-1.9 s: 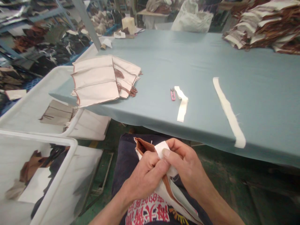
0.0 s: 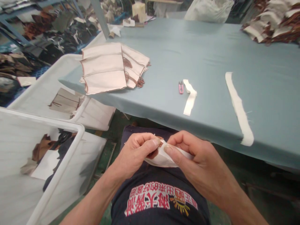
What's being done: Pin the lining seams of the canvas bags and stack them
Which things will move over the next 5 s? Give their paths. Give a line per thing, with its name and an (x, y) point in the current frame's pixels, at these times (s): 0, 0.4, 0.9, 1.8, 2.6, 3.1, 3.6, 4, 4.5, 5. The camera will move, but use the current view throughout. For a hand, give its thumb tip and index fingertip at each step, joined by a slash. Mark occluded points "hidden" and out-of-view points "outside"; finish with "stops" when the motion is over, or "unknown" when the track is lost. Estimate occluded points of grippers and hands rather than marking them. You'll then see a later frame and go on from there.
cream canvas bag with brown lining: (159, 157) (155, 157) (151, 153) (155, 157) (155, 156) (154, 159) (155, 162) (152, 162) (150, 159) (145, 158)
white fabric strip: (172, 154) (168, 153) (166, 150) (164, 153) (163, 152) (159, 152) (158, 153) (159, 156) (160, 157) (160, 159)
left hand: (161, 142)/(154, 155) (158, 143)/(151, 155) (154, 138)/(150, 154) (157, 142)/(157, 153) (155, 141)/(155, 152) (154, 151)/(156, 151) (152, 153)/(155, 155) (151, 150)/(153, 149) (153, 139)/(151, 144) (151, 131)/(151, 136)
right hand: (165, 146)/(169, 154) (163, 145)/(168, 152) (160, 143)/(164, 150) (159, 144)/(164, 150) (159, 144)/(163, 150) (157, 145)/(161, 152) (158, 142)/(162, 152) (158, 146)/(159, 151) (162, 155)/(164, 164) (201, 180)/(198, 180)

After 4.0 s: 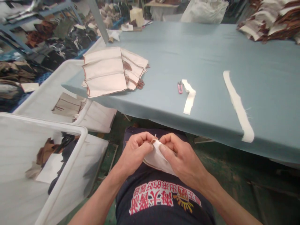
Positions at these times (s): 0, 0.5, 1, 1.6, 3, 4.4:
cream canvas bag with brown lining: (154, 160) (152, 157) (148, 155) (156, 158) (162, 158) (174, 159)
white fabric strip: (160, 154) (162, 154) (162, 156) (168, 183) (175, 183) hidden
left hand: (153, 148)/(155, 148) (155, 137)/(153, 143) (152, 129)/(152, 134) (161, 151)/(166, 155) (161, 159)/(164, 153) (159, 146)/(162, 159)
right hand: (159, 144)/(160, 149) (164, 153)/(166, 161) (203, 176)/(200, 177) (155, 160)/(168, 149) (170, 152)/(178, 164) (193, 141)/(195, 154)

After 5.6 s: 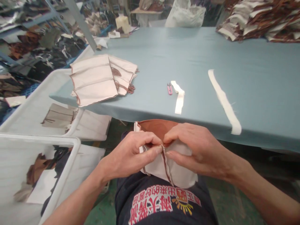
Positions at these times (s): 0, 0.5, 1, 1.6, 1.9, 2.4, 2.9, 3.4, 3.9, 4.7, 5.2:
cream canvas bag with brown lining: (166, 159) (167, 162) (165, 165) (163, 166) (161, 163) (157, 166) (158, 168) (162, 167) (162, 169) (152, 170) (154, 175)
left hand: (158, 147)/(160, 154) (159, 147)/(159, 154) (152, 146)/(153, 150) (148, 144)/(149, 152) (141, 148)/(147, 151) (139, 152)/(148, 150) (148, 153)/(144, 160) (160, 159)/(149, 164) (160, 156)/(147, 165) (144, 140)/(141, 160) (151, 160)/(146, 160)
right hand: (169, 147)/(167, 145) (165, 144)/(166, 152) (164, 141)/(164, 147) (159, 147)/(162, 150) (157, 149)/(159, 152) (157, 150)/(159, 156) (163, 152)/(162, 160) (165, 156)/(164, 166) (167, 153)/(165, 161) (173, 157)/(188, 168) (167, 139)/(175, 147)

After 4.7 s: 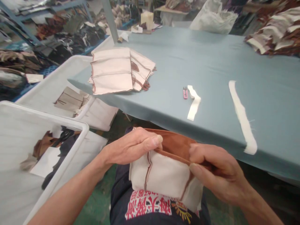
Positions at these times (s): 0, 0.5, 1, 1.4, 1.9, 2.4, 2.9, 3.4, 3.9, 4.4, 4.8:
cream canvas bag with brown lining: (165, 170) (161, 176) (161, 175) (158, 168) (162, 168) (166, 168) (161, 168) (159, 169) (160, 168) (162, 169) (160, 168)
left hand: (163, 139)/(153, 158) (165, 160)/(159, 159) (167, 158)/(166, 162) (169, 150)/(168, 156) (177, 150)/(167, 154) (178, 149)/(171, 154) (173, 150)/(168, 156) (168, 150)/(165, 156) (163, 150)/(161, 156) (167, 156)/(162, 159) (164, 151)/(160, 157)
right hand: (189, 162)/(204, 177) (178, 143)/(184, 152) (174, 141)/(180, 150) (176, 144)/(174, 144) (175, 147)/(181, 152) (179, 146)/(182, 150) (173, 151)/(179, 154) (172, 150)/(177, 157) (173, 150)/(177, 156) (172, 152)/(176, 156) (174, 148)/(172, 152)

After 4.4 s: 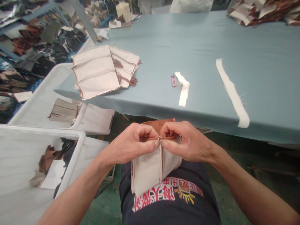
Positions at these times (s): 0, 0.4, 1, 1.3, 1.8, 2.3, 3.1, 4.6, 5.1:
cream canvas bag with brown lining: (155, 158) (153, 157) (152, 157) (150, 157) (151, 155) (150, 155) (148, 162) (165, 155) (163, 156)
left hand: (158, 145)/(154, 149) (154, 141)/(152, 147) (152, 140)/(150, 146) (149, 140)/(152, 144) (146, 141)/(152, 144) (147, 140)/(151, 144) (150, 148)/(148, 154) (156, 145)/(163, 145) (150, 146)/(158, 146)
right hand: (162, 140)/(167, 144) (164, 137)/(163, 140) (160, 139)/(164, 143) (158, 139)/(161, 145) (161, 140)/(164, 144) (163, 135)/(159, 139) (162, 142)/(161, 145) (169, 146)/(170, 145) (169, 146)/(172, 150)

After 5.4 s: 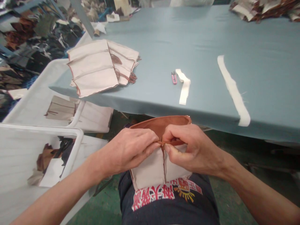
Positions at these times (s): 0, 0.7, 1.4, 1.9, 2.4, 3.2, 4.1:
cream canvas bag with brown lining: (161, 156) (160, 160) (161, 162) (163, 163) (160, 167) (151, 163) (155, 164)
left hand: (158, 144)/(153, 152) (156, 149)/(153, 157) (156, 151)/(156, 159) (162, 146)/(159, 155) (172, 152)/(156, 153) (157, 150)/(154, 151) (161, 138)/(161, 146)
right hand: (170, 144)/(171, 150) (172, 149)/(172, 157) (172, 150)/(174, 156) (175, 143)/(176, 147) (165, 150)/(187, 155) (172, 130)/(172, 137) (164, 133)/(172, 139)

